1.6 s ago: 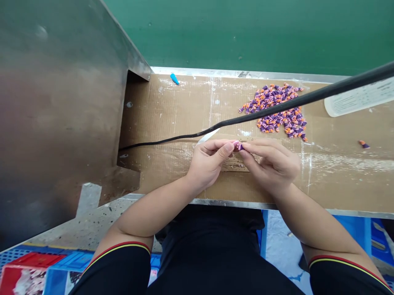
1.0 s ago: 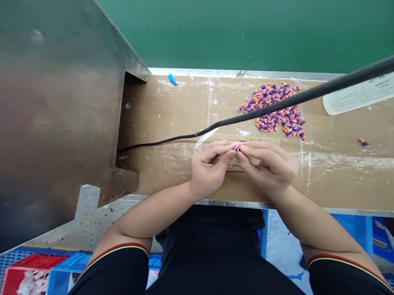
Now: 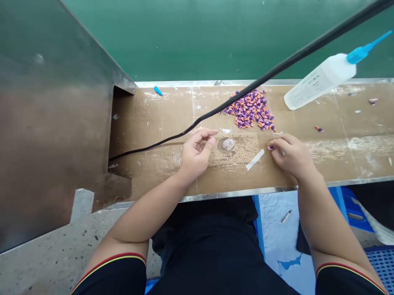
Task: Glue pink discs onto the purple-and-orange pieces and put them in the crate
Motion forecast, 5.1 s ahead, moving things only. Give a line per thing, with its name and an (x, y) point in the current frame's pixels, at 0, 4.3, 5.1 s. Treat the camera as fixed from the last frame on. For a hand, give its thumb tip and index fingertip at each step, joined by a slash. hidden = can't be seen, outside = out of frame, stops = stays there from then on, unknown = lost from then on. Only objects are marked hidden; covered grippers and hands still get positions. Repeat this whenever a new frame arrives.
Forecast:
small pink disc: hidden (151, 216) (218, 138)
left hand: (215, 139)/(217, 134) (155, 211)/(156, 212) (224, 138)/(220, 133)
right hand: (275, 147)/(271, 146) (236, 142)/(232, 146) (231, 136)/(225, 137)

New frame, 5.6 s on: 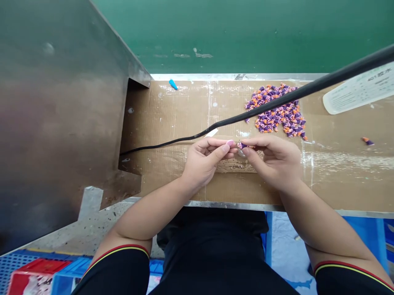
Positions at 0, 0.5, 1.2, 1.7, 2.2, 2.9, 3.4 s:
purple-and-orange piece: (243, 146) (237, 147) (239, 149) (288, 143) (289, 150) (355, 211) hidden
small pink disc: (232, 144) (233, 146) (236, 147) (285, 143) (286, 151) hidden hidden
left hand: (235, 146)/(231, 145) (237, 150)/(234, 147) (236, 156)/(238, 148) (227, 146)/(229, 137) (228, 149)/(232, 143) (232, 147)/(232, 143) (233, 147)/(231, 143)
right hand: (242, 148)/(237, 146) (238, 149)/(233, 150) (239, 150)/(237, 152) (288, 141)/(283, 145) (287, 151)/(288, 147) (344, 200)/(346, 205) (329, 201)/(339, 204)

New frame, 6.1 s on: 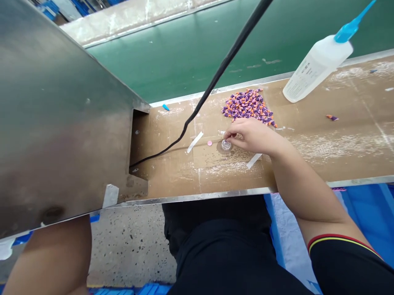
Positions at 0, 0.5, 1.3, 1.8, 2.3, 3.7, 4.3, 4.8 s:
purple-and-orange piece: (226, 139) (234, 126) (222, 131) (209, 140) (210, 141) (277, 136) (291, 145) (373, 201)
small pink disc: hidden hidden (204, 140) (206, 139) (208, 140) (274, 136) (288, 146) hidden
right hand: (227, 139)/(225, 143) (235, 126)/(232, 129) (225, 132)/(217, 132) (213, 142)/(207, 142) (212, 142)/(208, 144) (277, 137)/(274, 138) (289, 146)/(288, 144) (374, 193)/(370, 198)

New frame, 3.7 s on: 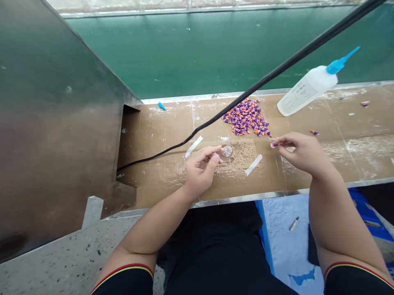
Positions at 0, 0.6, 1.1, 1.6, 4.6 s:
purple-and-orange piece: (275, 145) (285, 154) (340, 202) hidden hidden
small pink disc: (272, 145) (283, 155) hidden hidden hidden
right hand: (275, 146)/(272, 147) (284, 155)/(283, 153) (341, 195)/(338, 200) (322, 202)/(323, 199) (319, 192)/(319, 190)

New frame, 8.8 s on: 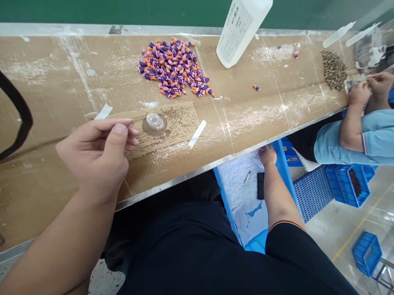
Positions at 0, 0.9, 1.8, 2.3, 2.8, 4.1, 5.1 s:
left hand: (125, 124)/(130, 119) (126, 125)/(127, 120) (138, 121)/(139, 116) (131, 124)/(124, 115) (129, 123)/(124, 114) (122, 125)/(117, 116) (120, 127)/(117, 118)

